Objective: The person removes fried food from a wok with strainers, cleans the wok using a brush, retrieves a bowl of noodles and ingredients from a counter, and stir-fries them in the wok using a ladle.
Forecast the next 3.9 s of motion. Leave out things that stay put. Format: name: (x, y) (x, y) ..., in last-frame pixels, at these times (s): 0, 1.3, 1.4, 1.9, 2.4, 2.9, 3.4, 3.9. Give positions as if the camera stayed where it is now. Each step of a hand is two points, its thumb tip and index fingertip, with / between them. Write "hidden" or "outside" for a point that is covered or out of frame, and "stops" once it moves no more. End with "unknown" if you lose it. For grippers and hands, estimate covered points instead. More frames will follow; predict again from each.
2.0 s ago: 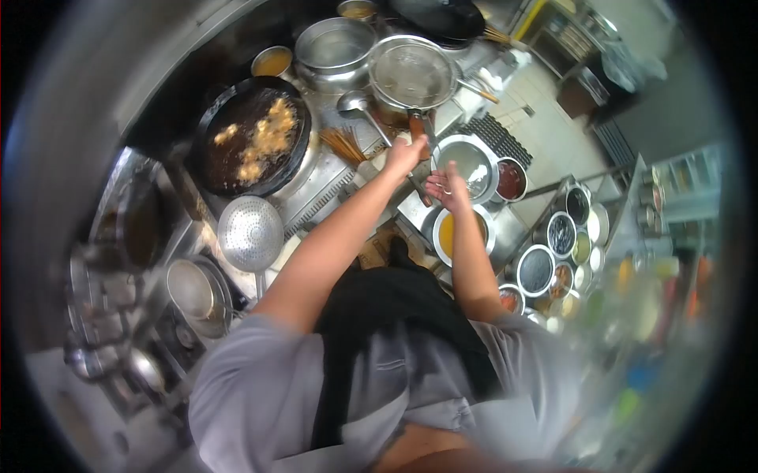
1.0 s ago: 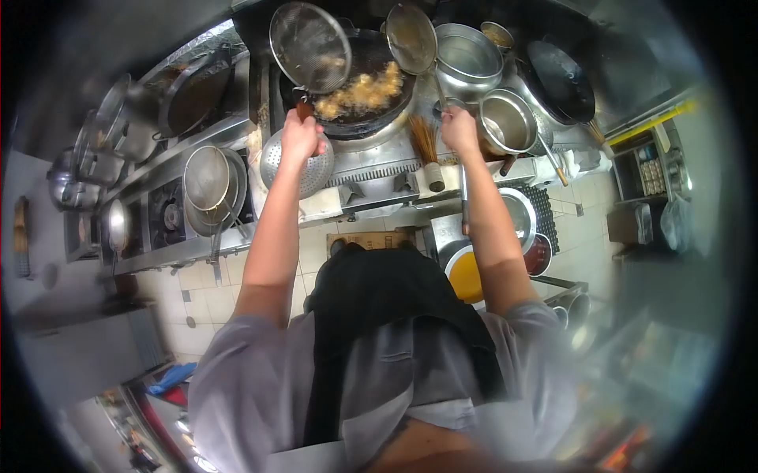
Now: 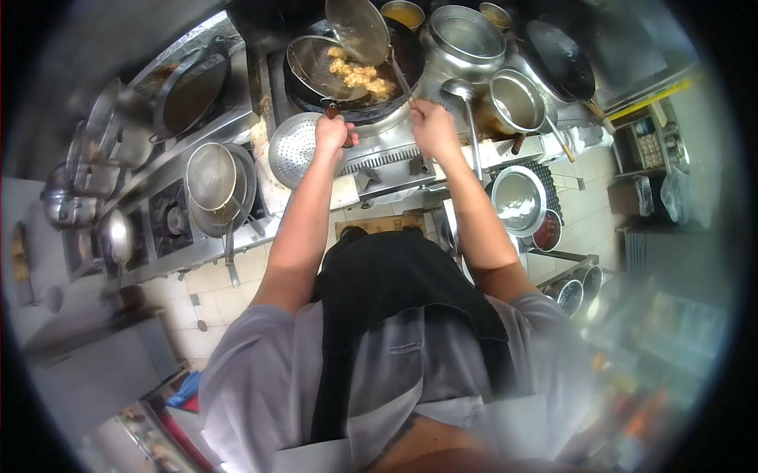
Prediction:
mesh strainer with wooden handle: (323, 67) (317, 66) (313, 65) (309, 66) (308, 61) (288, 54) (305, 63) (311, 67)
mesh strainer with metal handle: (358, 30) (357, 42) (356, 40) (351, 39) (367, 32) (398, 40) (375, 64) (366, 53)
golden fried food pieces: (358, 74) (351, 68) (348, 65) (333, 72) (329, 70) (347, 66) (342, 71) (348, 72)
left hand: (341, 117)/(344, 118) (330, 119)/(332, 121) (327, 119)/(328, 117) (328, 123)/(329, 121) (309, 111)/(311, 113) (286, 103)/(288, 115) (310, 113)/(310, 121) (317, 118)/(316, 117)
right hand: (416, 113)/(413, 109) (419, 121)/(416, 122) (420, 119)/(416, 118) (411, 114)/(405, 107) (428, 107)/(422, 102) (446, 113)/(440, 110) (424, 126)/(418, 124) (422, 124)/(415, 125)

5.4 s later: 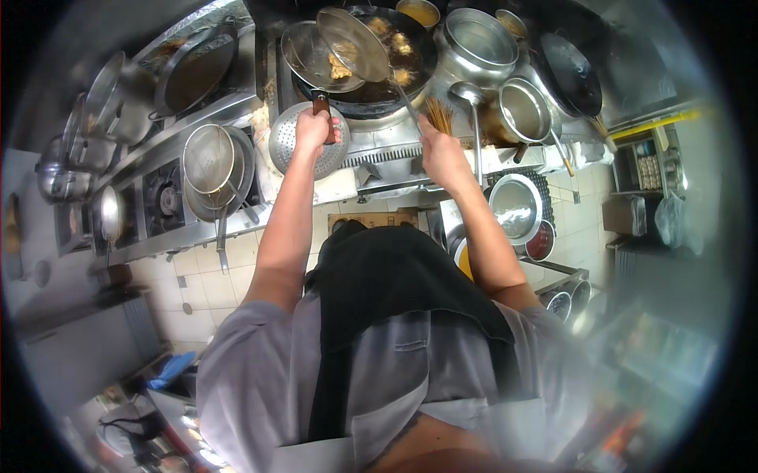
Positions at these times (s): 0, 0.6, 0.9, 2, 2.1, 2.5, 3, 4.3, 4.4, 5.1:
mesh strainer with wooden handle: (315, 59) (321, 62) (314, 59) (338, 40) (354, 42) (364, 53) (350, 52) (330, 48) (331, 44) (320, 38)
mesh strainer with metal handle: (353, 45) (347, 42) (361, 52) (423, 35) (421, 48) (428, 52) (371, 30) (380, 42) (383, 38) (421, 17)
golden fried food pieces: (342, 63) (349, 61) (344, 70) (387, 68) (387, 68) (392, 68) (366, 58) (356, 75) (356, 72) (372, 57)
left hand: (327, 113)/(330, 111) (327, 117)/(329, 114) (324, 118)/(326, 115) (324, 98)/(321, 100) (339, 102)/(335, 104) (360, 109)/(353, 113) (356, 102)/(357, 104) (327, 106)/(332, 102) (329, 105)/(333, 100) (308, 96)/(307, 95)
right hand: (424, 139)/(421, 119) (422, 125)/(416, 111) (420, 126)/(415, 114) (454, 115)/(451, 101) (443, 125)/(440, 114) (442, 132)/(441, 123) (410, 137)/(413, 120) (436, 135)/(432, 123) (428, 132)/(426, 120) (453, 109)/(455, 96)

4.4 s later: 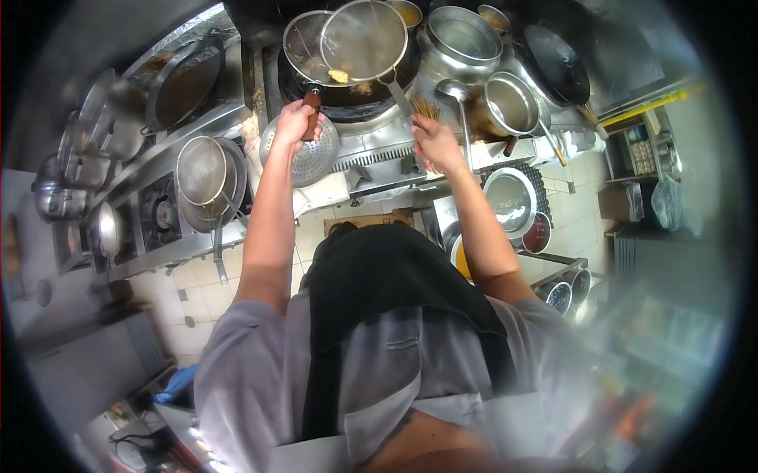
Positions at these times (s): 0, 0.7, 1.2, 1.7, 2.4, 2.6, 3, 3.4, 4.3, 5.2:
mesh strainer with wooden handle: (313, 50) (303, 45) (281, 46) (298, 48) (316, 49) (317, 51) (313, 52) (313, 46) (278, 46) (302, 56)
mesh strainer with metal handle: (364, 40) (400, 17) (401, 37) (398, 24) (356, 18) (334, 33) (346, 30) (359, 28) (385, 20) (356, 37)
golden fried food pieces: (340, 76) (355, 60) (355, 60) (373, 38) (338, 52) (340, 54) (339, 58) (333, 63) (335, 50) (332, 57)
left hand: (314, 109)/(319, 105) (293, 102)/(293, 101) (280, 112)/(277, 106) (292, 116)/(294, 110) (317, 109)/(319, 104) (309, 110)/(313, 103) (301, 109)/(307, 102) (303, 106)/(306, 101) (280, 101)/(270, 100) (308, 103)/(309, 104)
right hand: (413, 130)/(411, 119) (437, 105)/(438, 93) (416, 105)/(414, 98) (430, 110)/(429, 101) (426, 114)/(426, 100) (435, 120)/(431, 103) (436, 118)/(432, 105) (412, 117)/(408, 107) (418, 87)/(417, 79) (413, 110)/(409, 99)

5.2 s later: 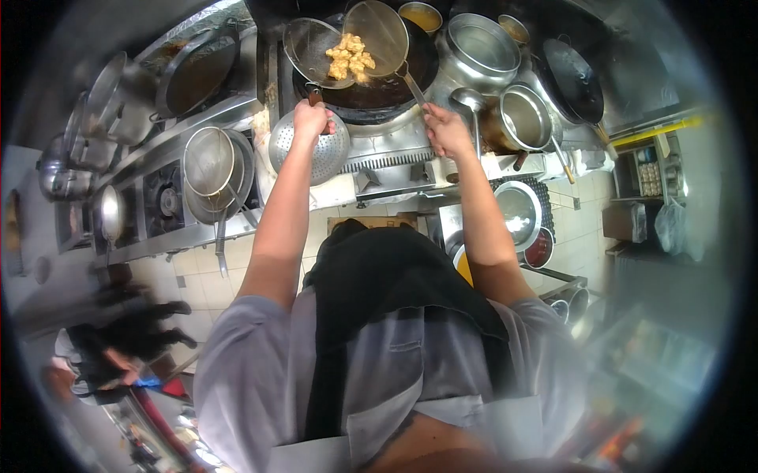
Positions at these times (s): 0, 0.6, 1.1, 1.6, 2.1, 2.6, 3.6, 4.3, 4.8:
mesh strainer with wooden handle: (319, 54) (315, 59) (314, 56) (320, 61) (321, 52) (321, 52) (314, 50) (316, 34) (312, 24)
mesh strainer with metal handle: (375, 39) (386, 45) (392, 37) (344, 36) (370, 35) (360, 36) (430, 35) (436, 27) (445, 21)
golden fried food pieces: (349, 58) (353, 64) (333, 67) (342, 69) (342, 59) (341, 65) (323, 68) (373, 64) (373, 64)
left hand: (322, 103)/(323, 104) (310, 115)/(313, 112) (302, 117)/(304, 114) (309, 120)/(311, 113) (319, 119)/(318, 112) (320, 124)/(317, 113) (308, 110)/(307, 107) (296, 98)/(290, 89) (285, 76)/(277, 68)
right hand: (428, 119)/(424, 107) (440, 126)/(437, 114) (447, 125)/(447, 113) (427, 130)/(423, 116) (435, 126)/(434, 110) (435, 133)/(433, 118) (467, 124)/(468, 112) (479, 104)/(477, 94) (495, 87)/(490, 78)

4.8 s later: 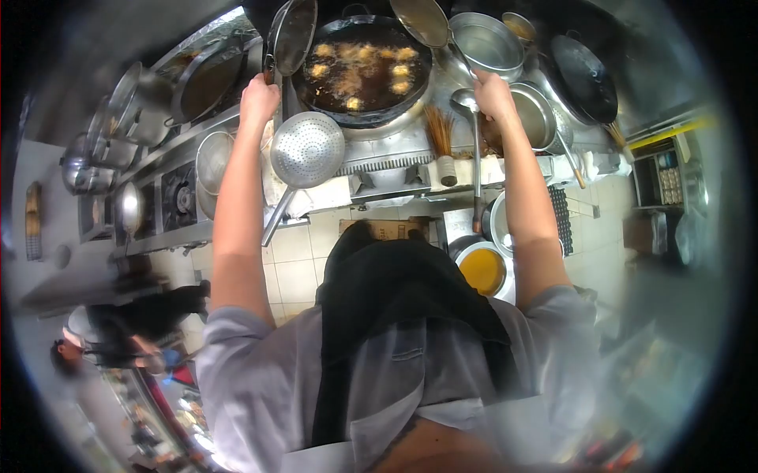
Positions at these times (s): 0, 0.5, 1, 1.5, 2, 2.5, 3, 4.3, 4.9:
mesh strainer with wooden handle: (293, 35) (315, 52) (306, 52) (277, 42) (258, 25) (256, 32) (279, 46) (345, 73) (405, 42)
mesh strainer with metal handle: (420, 19) (393, 55) (371, 57) (367, 36) (320, 50) (381, 9) (417, 7) (372, 45) (456, 24)
golden fried food pieces: (360, 70) (360, 70) (354, 69) (360, 82) (360, 82) (360, 82) (360, 82) (372, 68) (431, 49)
left hand: (270, 85)/(265, 78) (295, 96)/(294, 95) (279, 108)/(285, 104) (249, 102)/(253, 90) (232, 89)/(238, 80) (234, 105)/(238, 91) (258, 107)/(261, 98) (337, 126)/(341, 122) (375, 100)/(384, 96)
right hand: (478, 82)/(475, 73) (438, 113)/(434, 108) (415, 128)/(415, 120) (414, 118)/(413, 103) (355, 116)/(356, 108) (408, 98)/(409, 90) (459, 87)/(458, 73) (426, 137)/(422, 124) (490, 144)/(495, 128)

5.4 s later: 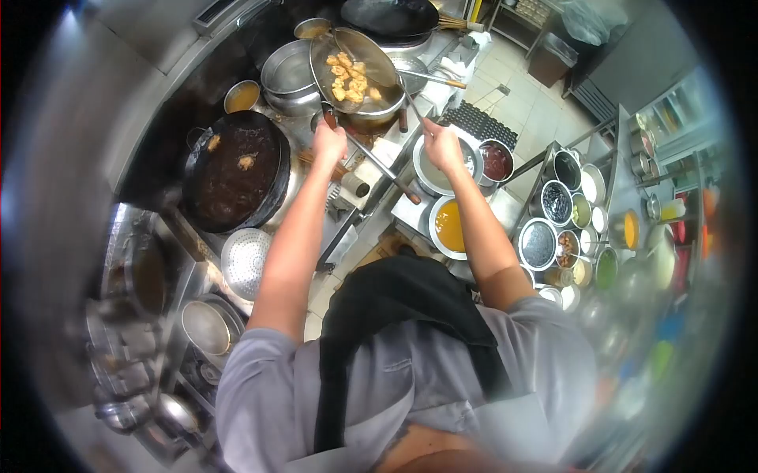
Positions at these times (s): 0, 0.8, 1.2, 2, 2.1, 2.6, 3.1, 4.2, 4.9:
mesh strainer with wooden handle: (346, 76) (222, 114) (185, 160) (194, 166) (195, 153) (315, 73) (334, 74) (364, 83) (364, 83)
mesh strainer with metal handle: (365, 66) (278, 72) (226, 120) (241, 132) (247, 117) (364, 58) (383, 41) (366, 81) (366, 81)
long steel ladle: (329, 124) (329, 124) (329, 124) (329, 124) (329, 124) (329, 124) (329, 124) (324, 113) (247, 142)
golden fried food pieces: (351, 79) (374, 102) (374, 102) (374, 102) (374, 102) (374, 102) (374, 102) hidden hidden
left hand: (340, 126)/(337, 123) (223, 183)/(214, 173) (196, 204)/(192, 201) (218, 210)/(220, 208) (221, 203)/(222, 201) (327, 135)/(322, 133) (355, 126)/(356, 127) (315, 269)/(325, 263) (295, 286)/(303, 277)
right hand: (428, 132)/(424, 118) (356, 141)/(351, 130) (273, 157)/(269, 152) (292, 177)/(288, 172) (301, 168)/(297, 164) (417, 137)/(411, 128) (430, 136)/(426, 124) (369, 176)/(379, 175) (277, 186)/(284, 197)

